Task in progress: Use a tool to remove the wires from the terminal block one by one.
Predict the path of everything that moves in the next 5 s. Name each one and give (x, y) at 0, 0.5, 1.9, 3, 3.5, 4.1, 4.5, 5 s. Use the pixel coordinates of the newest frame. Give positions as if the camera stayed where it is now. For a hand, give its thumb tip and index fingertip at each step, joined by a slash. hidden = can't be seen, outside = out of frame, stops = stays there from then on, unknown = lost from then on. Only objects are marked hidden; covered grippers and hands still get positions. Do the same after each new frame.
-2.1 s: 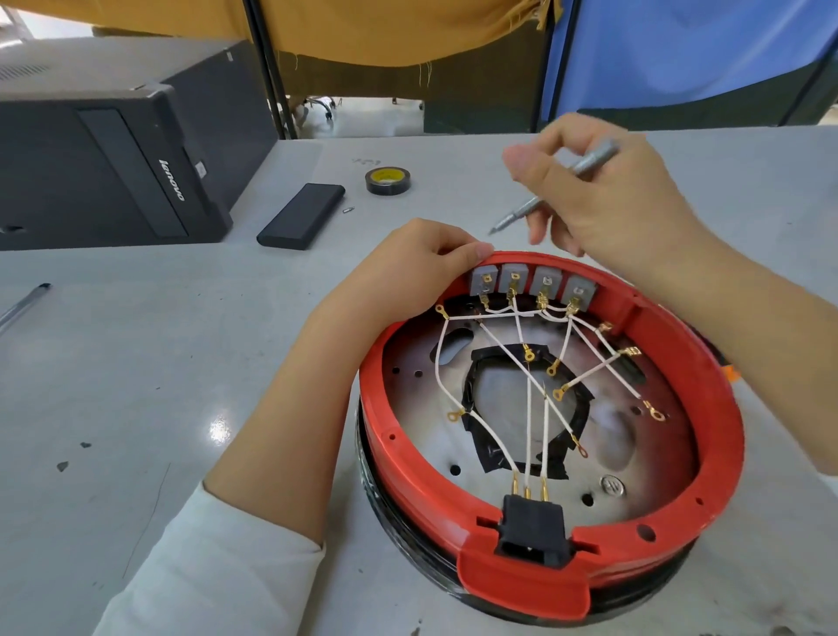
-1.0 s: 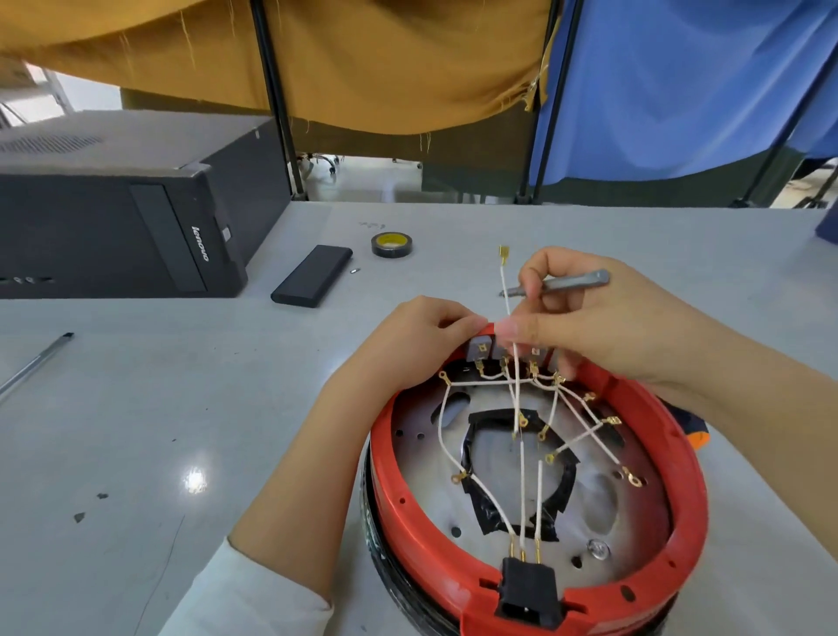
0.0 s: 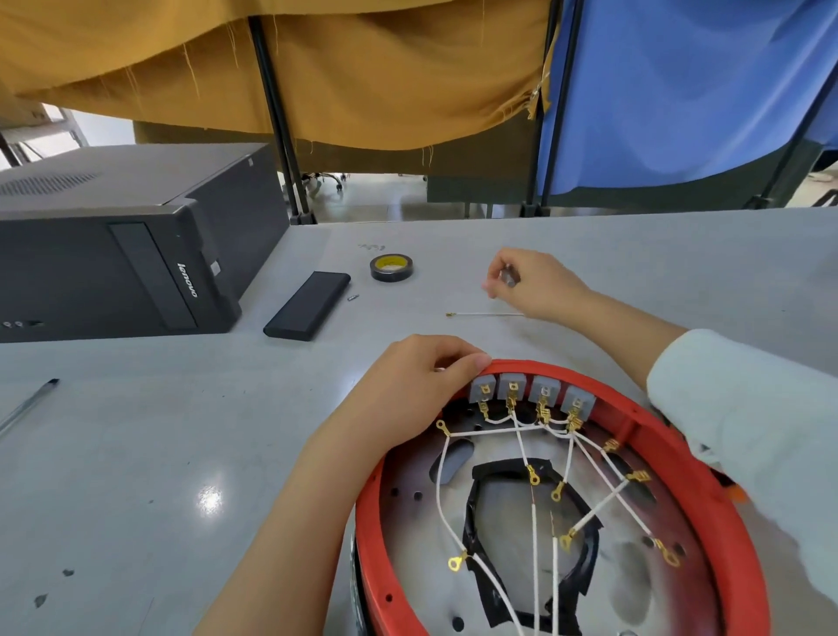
gray metal pry tool: (508, 275) (546, 338) (536, 333) (524, 332) (527, 333) (507, 336) (524, 335) (511, 409)
short white wire with brass terminals: (522, 446) (522, 446) (522, 446) (522, 446) (522, 446) (494, 448) (498, 461) (503, 465)
left hand: (484, 350)/(494, 358) (460, 346)/(466, 358) (456, 345)/(465, 357) (456, 344)/(465, 359) stops
right hand: (480, 280)/(486, 283) (512, 300)/(503, 340) (503, 318)/(526, 343) (499, 320)/(524, 344) (499, 321)/(523, 345) (487, 330)/(511, 356) (476, 325)/(482, 332) (482, 458)/(511, 441)

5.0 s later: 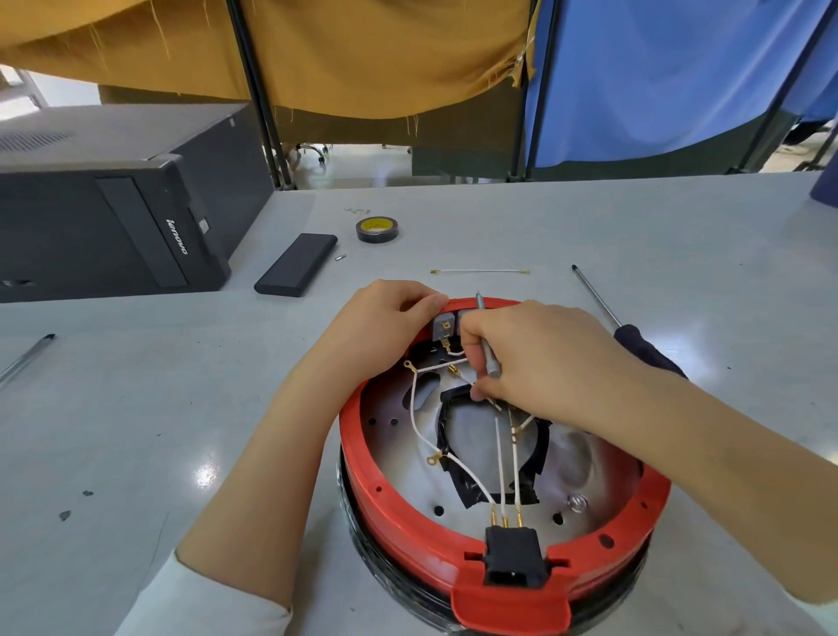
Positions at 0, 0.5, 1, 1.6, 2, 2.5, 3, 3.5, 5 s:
gray metal pry tool: (487, 338) (489, 340) (516, 225) (483, 240) (517, 231) (521, 266) (528, 280) (509, 291) (492, 279)
short white wire with brass terminals: (481, 391) (465, 386) (486, 246) (466, 264) (485, 263) stops
left hand: (442, 290)/(448, 307) (443, 291)/(449, 307) (442, 292)/(453, 304) (439, 292)/(453, 303) (438, 291)/(447, 305) (400, 303)/(409, 319) (454, 298)/(461, 309) (446, 295)/(459, 302) (443, 292)/(457, 302)
right hand: (462, 384)/(486, 364) (475, 378)/(482, 362) (484, 258)/(497, 233) (472, 266)/(473, 257) (470, 228)/(484, 246) (495, 218)/(482, 273) (494, 234)/(520, 287) (473, 269)/(508, 291) (470, 272)/(495, 285)

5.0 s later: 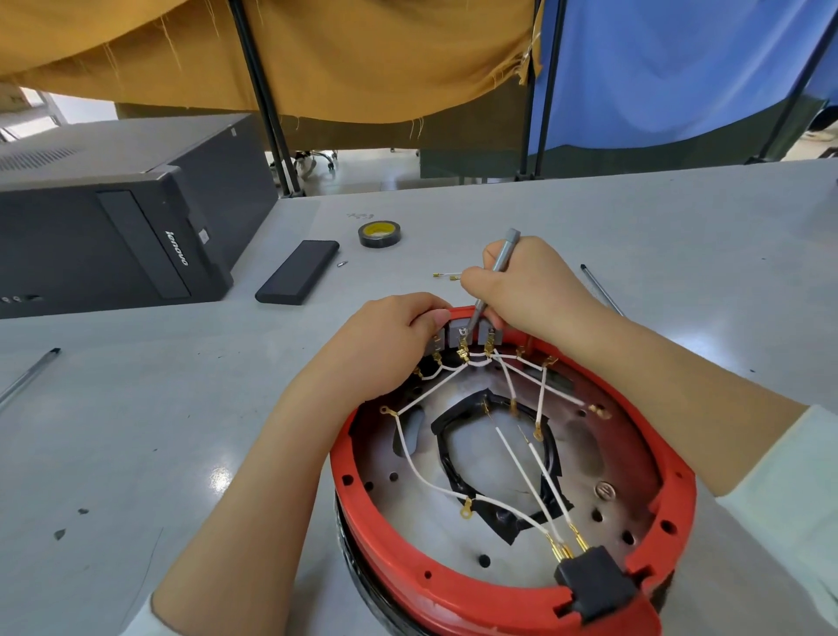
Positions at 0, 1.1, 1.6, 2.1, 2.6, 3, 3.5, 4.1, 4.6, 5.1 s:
gray metal pry tool: (492, 283) (493, 286) (491, 283) (498, 288) (498, 286) (492, 284) (501, 279) (495, 285) (538, 293) (531, 295)
right hand: (470, 276)/(495, 290) (471, 276)/(497, 289) (467, 275)/(492, 289) (472, 273)/(504, 291) (475, 269)/(505, 288) (470, 279)/(496, 290) (476, 269)/(504, 280) (471, 278)/(500, 289) (487, 267)/(530, 300) (506, 283)/(528, 303)

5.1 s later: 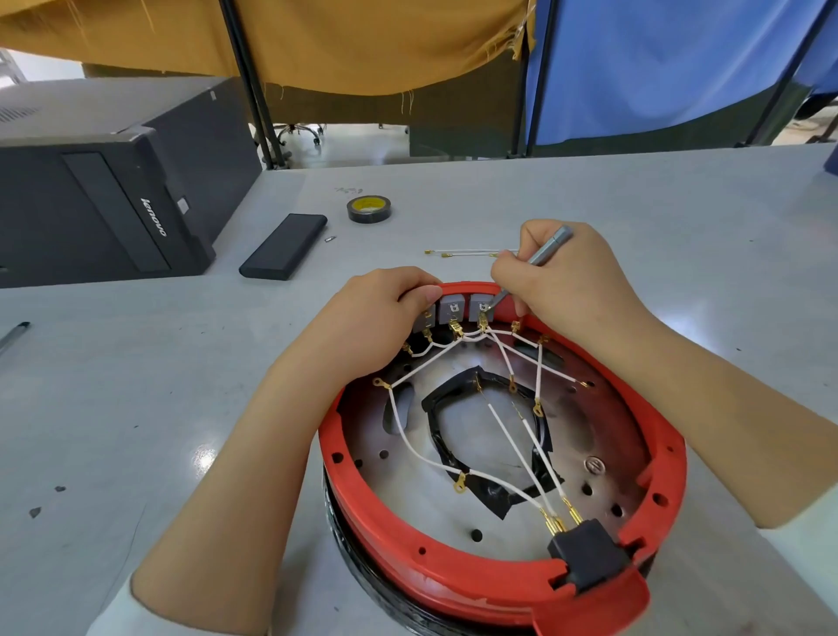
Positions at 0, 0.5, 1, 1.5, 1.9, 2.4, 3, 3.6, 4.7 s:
gray metal pry tool: (526, 270) (518, 263) (528, 259) (513, 350) (491, 364) (517, 330) (583, 213) (503, 222) (476, 264)
branched white wire with brass terminals: (504, 351) (483, 366) (482, 368) (483, 372) (478, 372) (473, 383) (494, 237) (469, 254) hidden
right hand: (501, 258)/(523, 278) (499, 256)/(521, 271) (501, 253)/(525, 270) (458, 372)/(478, 359) (466, 375)/(474, 356) (489, 379)/(489, 361) (512, 236)/(545, 227) (483, 252)/(480, 241) (422, 249)/(472, 267)

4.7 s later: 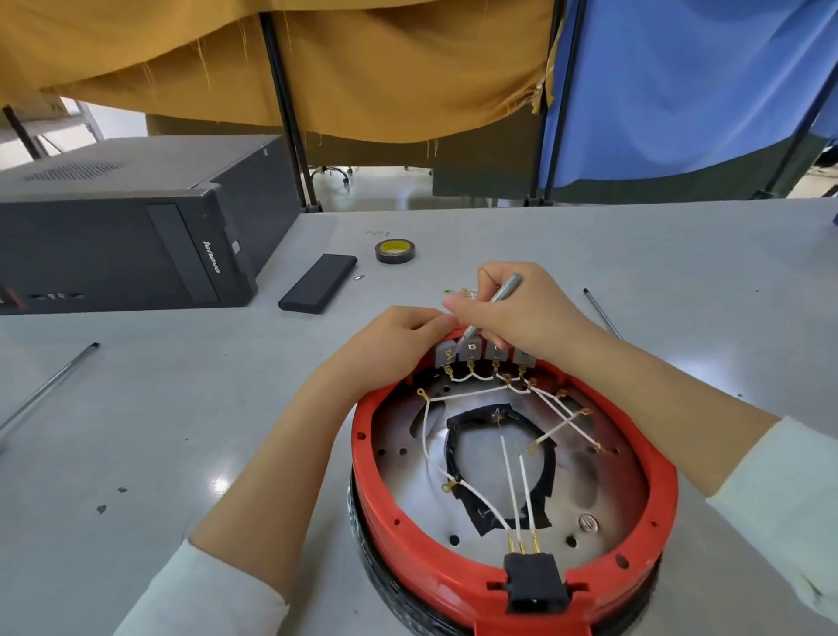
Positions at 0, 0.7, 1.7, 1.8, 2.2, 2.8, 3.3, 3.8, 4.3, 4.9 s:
gray metal pry tool: (488, 309) (483, 325) (483, 322) (483, 323) (481, 323) (477, 317) (477, 318) (479, 312) (519, 327) (504, 321)
left hand: (457, 310)/(463, 339) (450, 310)/(427, 348) (451, 310)/(427, 347) (451, 310)/(427, 347) (450, 309)/(429, 346) (450, 308)/(422, 346) (452, 310)/(421, 343) (453, 311)/(428, 345) (452, 314)/(460, 332) (453, 315)/(463, 332)
right hand: (442, 295)/(486, 312) (456, 306)/(490, 322) (466, 300)/(493, 316) (463, 300)/(491, 318) (454, 294)/(489, 318) (456, 304)/(481, 312) (456, 299)/(485, 313) (452, 282)/(479, 304) (488, 310)/(520, 325) (481, 312)/(501, 319)

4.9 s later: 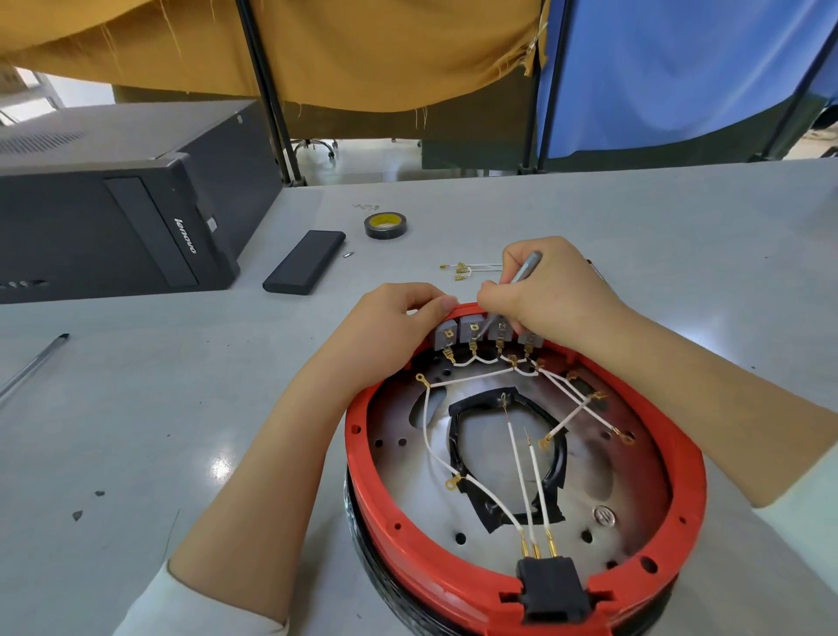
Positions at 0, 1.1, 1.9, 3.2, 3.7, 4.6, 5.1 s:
gray metal pry tool: (508, 296) (502, 287) (503, 287) (480, 317) (478, 314) (492, 299) (523, 277)
left hand: (452, 291)/(463, 309) (452, 289)/(457, 310) (454, 290)/(452, 316) (443, 294)/(435, 328) (448, 289)/(448, 318) (449, 290)/(451, 315) (448, 292)/(457, 303)
right hand: (482, 287)/(505, 295) (478, 273)/(505, 282) (480, 276)/(509, 284) (446, 292)/(481, 318) (450, 281)/(492, 307) (463, 262)/(509, 294) (495, 241)/(526, 274)

